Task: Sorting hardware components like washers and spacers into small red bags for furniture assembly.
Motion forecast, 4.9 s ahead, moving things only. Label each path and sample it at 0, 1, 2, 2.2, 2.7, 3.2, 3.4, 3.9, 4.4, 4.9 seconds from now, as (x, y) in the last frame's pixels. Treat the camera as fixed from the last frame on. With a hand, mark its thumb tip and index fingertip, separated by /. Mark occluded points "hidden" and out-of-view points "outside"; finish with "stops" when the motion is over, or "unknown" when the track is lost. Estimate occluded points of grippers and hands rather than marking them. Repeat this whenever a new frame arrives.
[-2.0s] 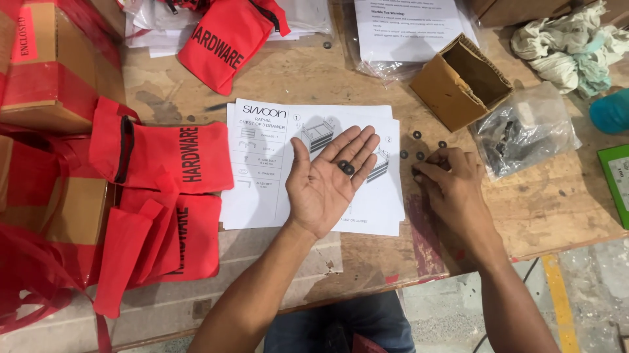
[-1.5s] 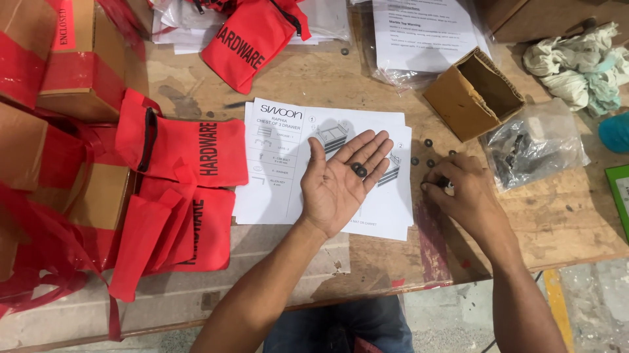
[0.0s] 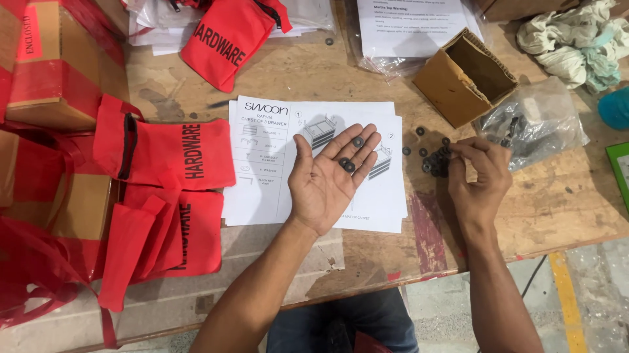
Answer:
right hand: (455, 156)/(451, 149) (394, 166)/(395, 158) (383, 178)/(368, 150) (397, 170)/(383, 148) (423, 159)/(419, 145) (405, 163)/(407, 154) (405, 163)/(408, 153) (371, 144)/(367, 134) (462, 150)/(460, 138) (421, 160)/(424, 152)

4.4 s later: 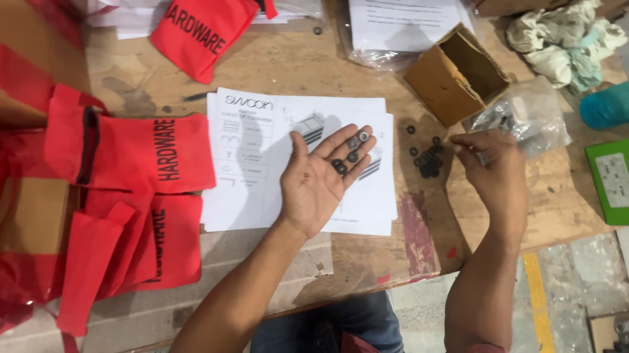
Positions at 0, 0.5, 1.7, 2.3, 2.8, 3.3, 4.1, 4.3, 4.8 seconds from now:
handful of black washers: (349, 155) (351, 154) (349, 156) (353, 152) (358, 148) (364, 147) (383, 147) (382, 149) (383, 153)
left hand: (290, 132)/(357, 129) (290, 133)/(357, 128) (290, 133)/(355, 128) (292, 130)/(358, 125) (295, 129)/(360, 121) (298, 133)/(364, 119) (330, 138)/(379, 116) (328, 141)/(377, 117) (329, 145)/(378, 119)
right hand: (458, 147)/(456, 135) (416, 156)/(419, 148) (372, 150)/(369, 136) (423, 126)/(408, 114) (441, 123)/(391, 110) (429, 124)/(375, 118) (418, 127)/(385, 127) stops

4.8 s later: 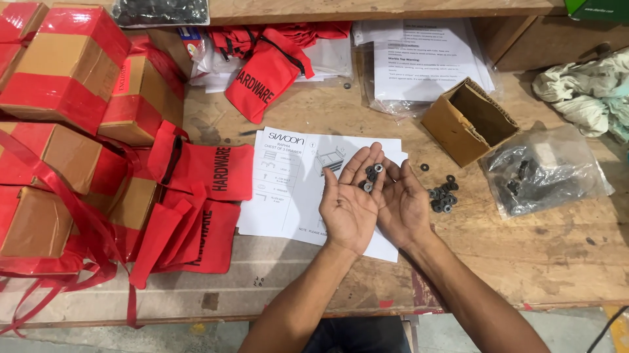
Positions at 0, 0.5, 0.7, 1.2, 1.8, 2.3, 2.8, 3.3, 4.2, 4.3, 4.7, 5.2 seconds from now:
left hand: (324, 168)/(367, 150) (323, 168)/(366, 150) (323, 169)/(364, 149) (324, 169)/(366, 150) (326, 169)/(366, 150) (327, 170)/(367, 150) (358, 174)/(366, 151) (377, 183)/(367, 153) (379, 201)/(367, 150) (378, 200)/(366, 150) (344, 170)/(361, 150) (334, 169)/(360, 150)

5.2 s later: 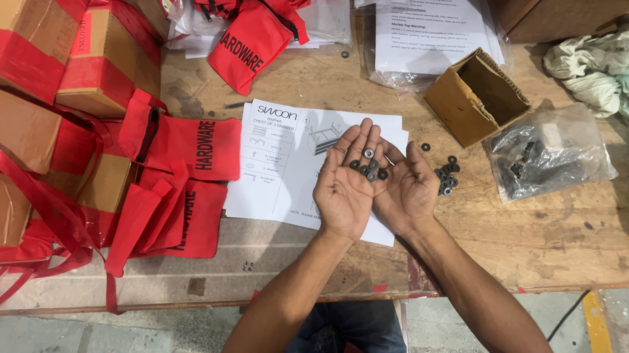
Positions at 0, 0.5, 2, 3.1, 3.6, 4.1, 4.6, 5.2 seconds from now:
handful of black washers: (370, 168) (370, 168) (380, 170) (347, 174) (348, 185) (346, 183) (342, 182) (339, 189)
red HARDWARE zip pouch: (254, 44) (254, 44) (254, 44) (254, 44) (254, 44) (249, 27) (229, 48) (214, 49)
left hand: (329, 149)/(358, 128) (326, 149)/(358, 127) (356, 155)/(384, 128) (170, 222)/(138, 193) (190, 162)/(163, 138) (239, 70)/(221, 39) (203, 78)/(191, 29) (199, 195)/(183, 161)
right hand: (415, 143)/(376, 141) (418, 142)/(376, 140) (410, 146)/(383, 145) (357, 158)/(341, 157) (352, 174)/(340, 168) (353, 170)/(340, 164) (347, 171)/(333, 164) (342, 176)/(328, 168)

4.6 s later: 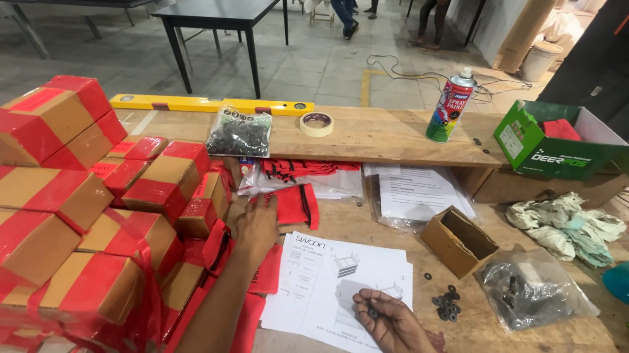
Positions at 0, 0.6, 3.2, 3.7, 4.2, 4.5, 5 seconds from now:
handful of black washers: (372, 312) (371, 318) hidden hidden hidden hidden (367, 284)
red HARDWARE zip pouch: (251, 267) (251, 267) (314, 297) (332, 307) (350, 304) (343, 285) (333, 290)
red HARDWARE zip pouch: (287, 206) (272, 209) stops
left hand: (272, 224)/(272, 196) (253, 316)/(248, 284) (301, 282)/(306, 274) (325, 295)/(326, 285) (335, 300)/(342, 300) (338, 312)/(342, 297) (337, 317)/(343, 303)

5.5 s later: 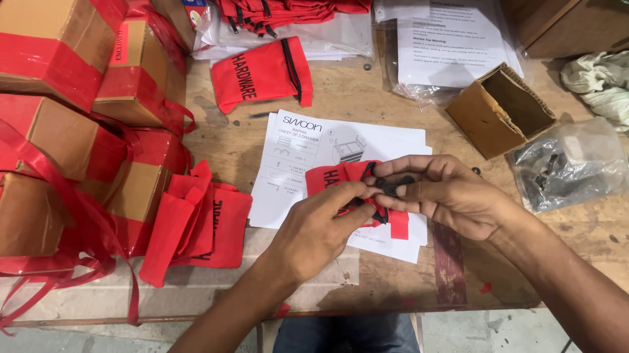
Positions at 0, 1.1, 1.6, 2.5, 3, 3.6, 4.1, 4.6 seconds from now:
handful of black washers: (393, 184) (390, 188) (390, 187) (383, 186) stops
left hand: (365, 221)/(374, 203) (367, 218)/(367, 196) (367, 221)/(368, 199) (363, 221)/(362, 198) (363, 223)/(362, 197) (364, 223)/(364, 203) stops
right hand: (402, 192)/(376, 174) (413, 185)/(381, 175) (414, 177)/(382, 172) (422, 135)/(373, 175) (423, 133)/(371, 174) (426, 133)/(373, 174) (426, 134)/(374, 175) (405, 172)/(377, 172)

